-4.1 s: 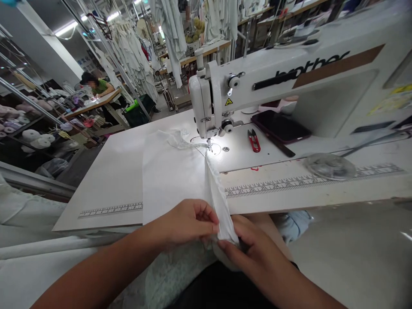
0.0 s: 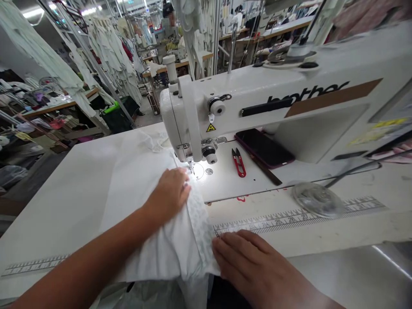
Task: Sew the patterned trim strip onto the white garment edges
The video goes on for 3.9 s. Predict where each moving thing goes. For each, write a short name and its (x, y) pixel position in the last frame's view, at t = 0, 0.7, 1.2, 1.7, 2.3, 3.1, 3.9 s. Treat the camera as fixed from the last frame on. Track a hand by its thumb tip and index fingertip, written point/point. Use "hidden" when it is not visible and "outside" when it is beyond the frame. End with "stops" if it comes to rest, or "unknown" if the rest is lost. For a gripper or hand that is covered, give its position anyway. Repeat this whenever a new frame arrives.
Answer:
white garment with patterned trim: (164, 219) (158, 220) (165, 201) (163, 197) (163, 193) (169, 206) (170, 207)
left hand: (189, 188)/(190, 184) (207, 245)/(210, 218) (195, 218)/(202, 213) (187, 182)/(193, 181) (186, 175)/(191, 173) (197, 195)/(195, 182) (193, 192)/(194, 179)
right hand: (225, 267)/(211, 254) (224, 277)/(210, 248) (209, 222)/(202, 212) (198, 191)/(197, 184) (199, 184)/(195, 185) (214, 184)/(219, 184) (211, 181)/(205, 182)

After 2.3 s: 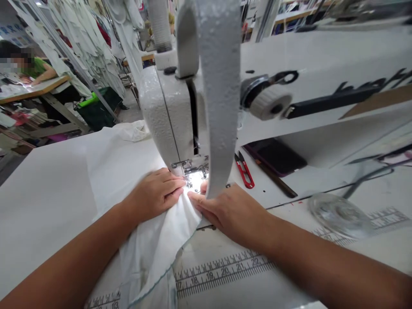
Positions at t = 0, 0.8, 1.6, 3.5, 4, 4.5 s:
white garment with patterned trim: (151, 219) (161, 235) (162, 236) (167, 234) (169, 236) (156, 239)
left hand: (181, 190)/(187, 186) (197, 219)/(194, 199) (192, 214)/(192, 195) (181, 195)/(186, 182) (181, 194)/(184, 180) (172, 211)/(170, 187)
right hand: (199, 203)/(193, 202) (217, 201)/(223, 200) (214, 197)/(205, 197) unknown

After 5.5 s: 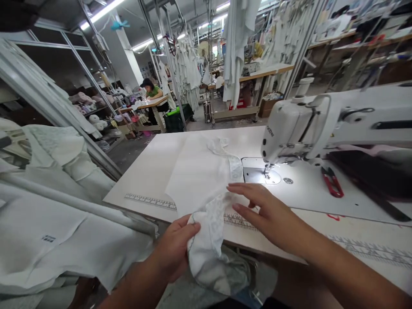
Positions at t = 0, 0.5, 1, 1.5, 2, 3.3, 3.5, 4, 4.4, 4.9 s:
white garment with patterned trim: (207, 223) (191, 241) (159, 233) (164, 234) (165, 231) (174, 229) (169, 227) (171, 229) (169, 232) (181, 244)
left hand: (205, 223)/(210, 218) (177, 217)/(180, 219) unknown
right hand: (232, 203)/(225, 191) (183, 210)/(188, 216) (215, 186)/(229, 193) (217, 188)/(234, 196) (223, 189)/(240, 194) (225, 181)/(238, 192) (224, 181)/(238, 193) (182, 194)/(179, 194) (180, 202)/(179, 204) (192, 207)/(193, 212)

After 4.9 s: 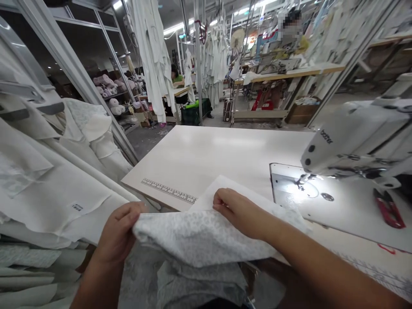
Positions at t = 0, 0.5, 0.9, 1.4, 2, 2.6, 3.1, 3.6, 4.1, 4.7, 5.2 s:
white garment with patterned trim: (206, 240) (202, 245) (221, 253) (234, 260) (240, 256) (247, 255) (261, 252) (257, 252) (256, 246) (255, 251) (260, 251)
red thread snips: (388, 207) (388, 207) (388, 207) (388, 207) (388, 207) (388, 207) (390, 205) (328, 267) (298, 255) (292, 243) (315, 244)
right hand: (215, 204)/(216, 209) (207, 214)/(206, 222) (228, 235)/(228, 246) (240, 240)/(229, 226) (247, 241)/(239, 227) (250, 240)/(242, 227) (378, 205)/(374, 203) (291, 262)/(282, 239) (269, 244)/(271, 249) (272, 238)/(267, 231) (292, 242)/(284, 217)

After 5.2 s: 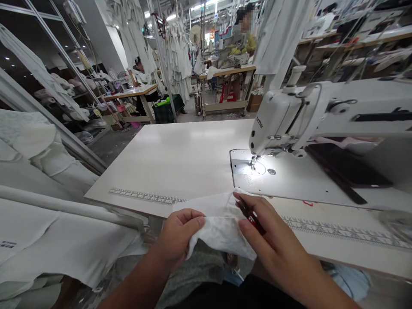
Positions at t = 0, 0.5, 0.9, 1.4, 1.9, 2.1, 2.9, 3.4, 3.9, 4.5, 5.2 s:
white garment with patterned trim: (216, 233) (213, 234) (212, 234) (215, 234) (222, 231) (226, 232) (225, 272) (189, 197) (199, 195) (216, 188) (224, 180)
red thread snips: (251, 216) (228, 230) (225, 230) (242, 223) (316, 214) (316, 214) (316, 214) (316, 214) (316, 214) (316, 214) hidden
left hand: (209, 217)/(206, 221) (212, 221)/(212, 225) (210, 224)/(212, 226) (211, 222)/(211, 227) (216, 225)/(215, 230) (227, 242)/(241, 237) (249, 239)/(231, 242) (222, 159)/(218, 162) (232, 190)/(243, 187) (244, 176)/(255, 172) (247, 165)/(251, 168)
right hand: (237, 219)/(232, 198) (226, 234)/(216, 223) (224, 235)/(213, 223) (243, 225)/(233, 215) (268, 226)/(262, 218) (236, 256)/(228, 246) (268, 260)/(266, 276) (233, 192)/(236, 199) (249, 194)/(247, 197) (261, 194)/(250, 186) (265, 187)/(258, 183)

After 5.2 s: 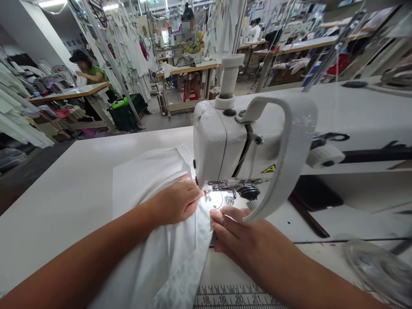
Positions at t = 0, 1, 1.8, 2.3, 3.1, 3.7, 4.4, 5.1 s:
white garment with patterned trim: (164, 236) (164, 231) (165, 231) (160, 227) (163, 219) (161, 218) (159, 238) (114, 260)
red thread snips: hidden hidden hidden hidden hidden hidden (286, 273) outside
left hand: (195, 200)/(200, 202) (194, 197)/(196, 203) (197, 198)/(200, 200) (201, 223)/(211, 219) (201, 224)/(214, 213) (202, 223)/(214, 212) (194, 193)/(193, 181) (165, 245)/(176, 228)
right hand: (217, 238)/(209, 229) (217, 234)/(211, 233) (213, 238)/(210, 224) (216, 251)/(212, 247) (221, 250)/(224, 252) (217, 247)/(223, 249) (286, 267)/(282, 253) outside

